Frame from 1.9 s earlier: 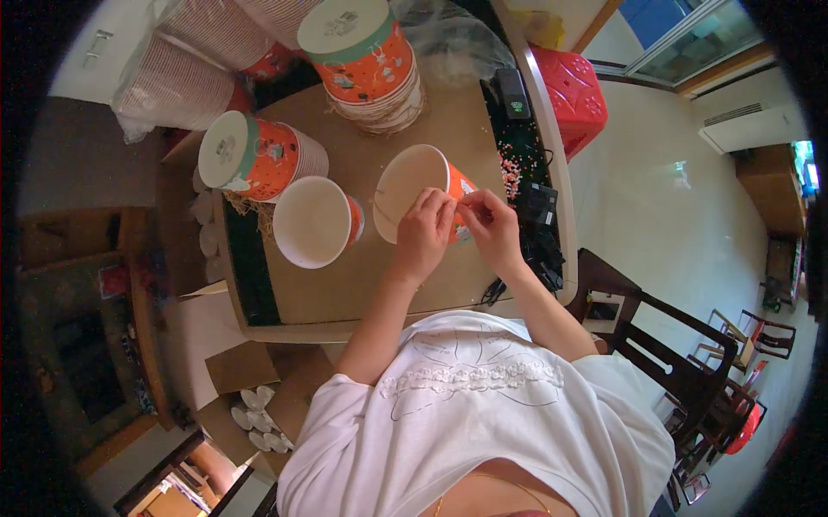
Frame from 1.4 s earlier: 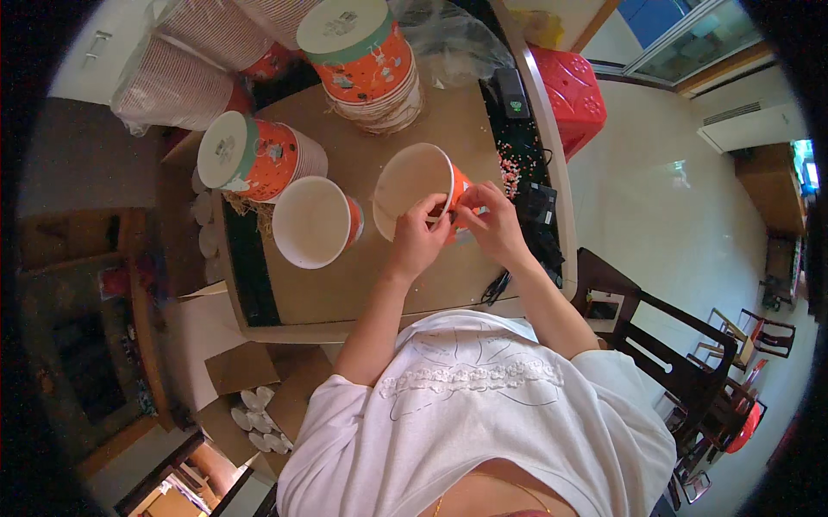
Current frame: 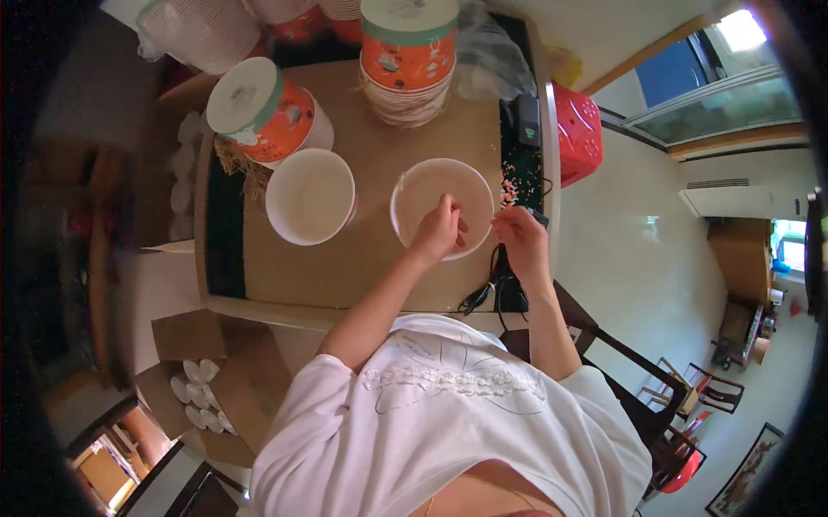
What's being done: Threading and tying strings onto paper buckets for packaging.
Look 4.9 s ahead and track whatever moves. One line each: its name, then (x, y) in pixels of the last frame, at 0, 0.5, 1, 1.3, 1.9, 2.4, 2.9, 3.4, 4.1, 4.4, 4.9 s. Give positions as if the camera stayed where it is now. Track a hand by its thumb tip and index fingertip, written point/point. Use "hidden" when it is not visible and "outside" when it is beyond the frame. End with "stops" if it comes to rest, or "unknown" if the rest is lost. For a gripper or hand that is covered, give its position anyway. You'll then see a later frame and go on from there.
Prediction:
orange paper bucket: (441, 207) (442, 205) (436, 210) (437, 208) (445, 180) (437, 181) (423, 192) (418, 210) stops
piece of twine: (479, 225) (479, 237) (466, 228) (468, 219) (447, 226) (450, 225) (440, 234) (445, 220) (434, 223) (438, 226) (440, 218)
left hand: (458, 211)/(456, 211) (462, 244)/(473, 240) (448, 224)/(448, 216) (469, 224)/(461, 209) (438, 229)/(433, 218) (451, 237)/(443, 237) (423, 216)/(418, 217) (460, 238)/(452, 227) (452, 235)/(441, 237) (445, 238)/(437, 240) (432, 230)/(434, 222)
right hand: (502, 225)/(498, 218) (492, 237)/(493, 235) (479, 233)/(486, 226) (468, 228)/(469, 224) (465, 215)/(468, 213) (460, 204)/(462, 205) (453, 220)/(456, 217) (454, 225)/(454, 219) (457, 225)/(441, 218) (453, 223)/(452, 221) (455, 224)/(456, 222)

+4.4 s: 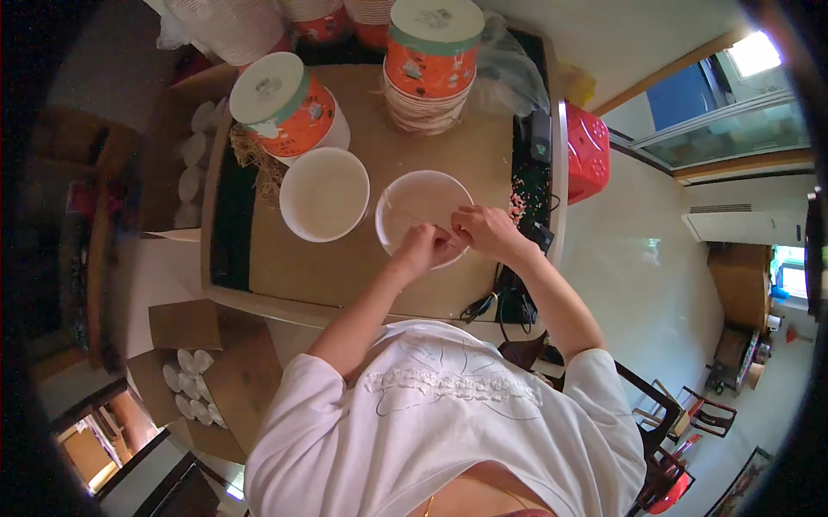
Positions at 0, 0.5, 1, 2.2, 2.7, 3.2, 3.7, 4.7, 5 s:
left hand: (454, 245)/(445, 247) (442, 237)/(443, 229) (451, 236)/(449, 225) (457, 235)/(454, 234) (461, 235)/(456, 235) (454, 231)/(450, 230) (448, 244)/(451, 240) (454, 223)/(455, 235) (450, 226)/(452, 236)

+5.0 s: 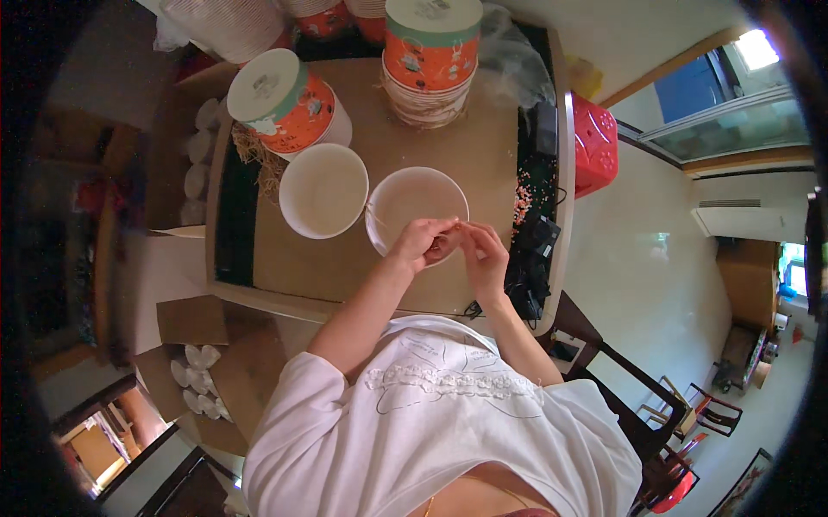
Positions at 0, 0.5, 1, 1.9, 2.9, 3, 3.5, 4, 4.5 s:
piece of twine: (459, 224) (458, 229) (461, 234) (456, 229) (450, 228) (449, 228) (450, 229) (477, 236) (483, 233)
left hand: (453, 220)/(455, 230) (449, 227)/(454, 227) (454, 234)/(454, 235) (451, 228)/(452, 223) (442, 216)/(444, 220) (439, 213)/(441, 217) (444, 214)/(441, 214) (469, 240)/(468, 242) (473, 232)/(474, 233)
right hand: (464, 237)/(464, 225) (462, 236)/(463, 228) (464, 234)/(465, 233) (462, 233)/(463, 233) (459, 235)/(464, 232) (460, 236)/(464, 233) (456, 235)/(458, 229) (475, 239)/(479, 234) (480, 240)/(485, 229)

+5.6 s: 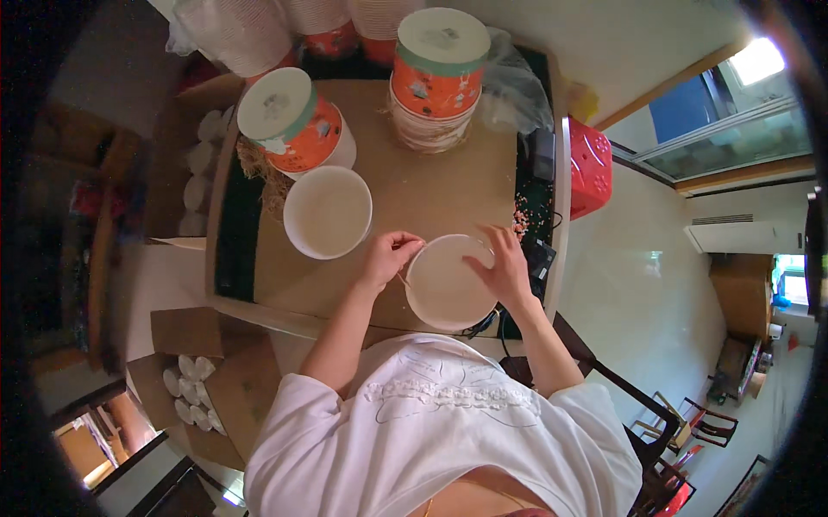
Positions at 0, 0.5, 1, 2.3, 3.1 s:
orange paper bucket: (452, 280) (453, 296) (499, 74) (456, 58) (456, 58)
left hand: (418, 243)/(421, 239) (418, 259)/(419, 258) (400, 52)/(408, 4) (306, 223)/(301, 223) (321, 254)/(321, 253)
right hand: (474, 254)/(481, 231) (475, 256)/(471, 254) (572, 99)/(574, 57) (696, 358)/(686, 347) (639, 345)/(623, 328)

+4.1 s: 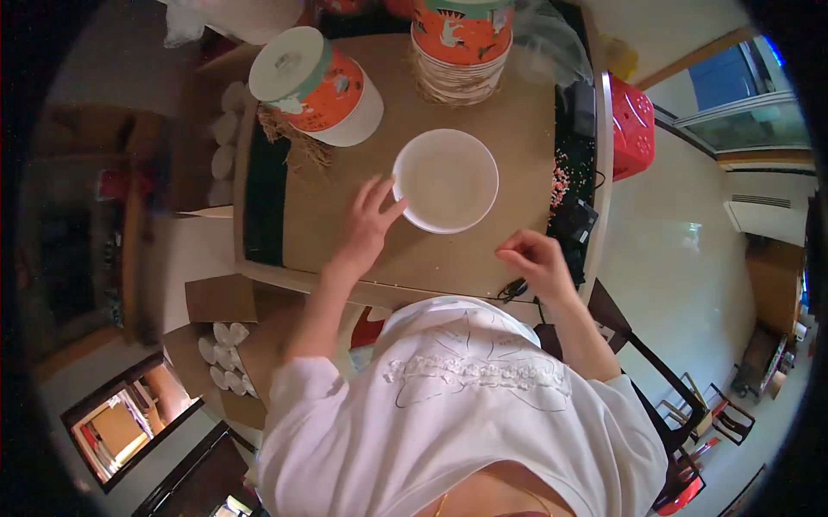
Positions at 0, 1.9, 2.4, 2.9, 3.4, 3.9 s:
orange paper bucket: (445, 181) (445, 181) (468, 172) (454, 185) stops
piece of twine: (498, 255) (586, 244) (493, 195) (482, 197) (536, 224) (535, 222)
left hand: (393, 218)/(397, 215) (377, 201)/(376, 179) (464, 200)/(468, 192) (468, 203)/(480, 184) (470, 197)/(463, 196) (468, 195)/(462, 196)
right hand: (500, 256)/(501, 258) (587, 250)/(585, 252) (491, 204)/(488, 209) (482, 201)/(477, 207) (475, 209)/(474, 206) (477, 208)/(478, 204)

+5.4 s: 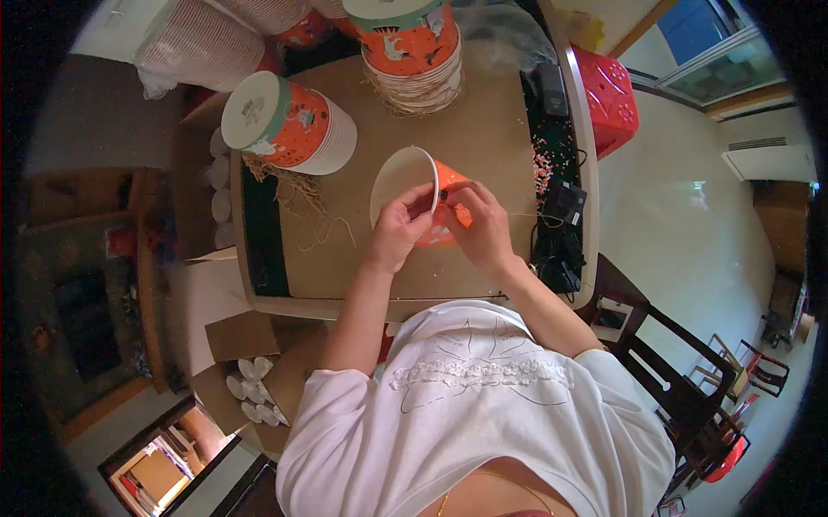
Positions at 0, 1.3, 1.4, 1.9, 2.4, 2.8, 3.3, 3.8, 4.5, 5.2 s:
orange paper bucket: (420, 194) (441, 215) (436, 193) (415, 200) (403, 190) (404, 183) (417, 197) (414, 200) (413, 201) (420, 191)
piece of twine: (515, 215) (460, 192) (467, 191) (451, 188) (432, 216) (430, 213) (443, 212) (434, 224) (445, 213) (439, 217)
left hand: (433, 214)/(440, 184) (483, 200)/(489, 194) (490, 197)/(491, 186) (459, 187)/(457, 187) (436, 203)/(426, 201) (440, 222)/(444, 217) (447, 203)/(450, 210) (443, 213)/(448, 210) (440, 215)/(445, 212) (433, 209)/(435, 209)
right hand: (449, 211)/(454, 203) (474, 214)/(454, 202) (479, 194)/(458, 179) (461, 195)/(454, 190) (442, 199)/(444, 196) (446, 196)/(443, 193) (461, 212)/(458, 206) (462, 221)/(450, 210) (454, 219)/(454, 213) (450, 223)/(447, 218)

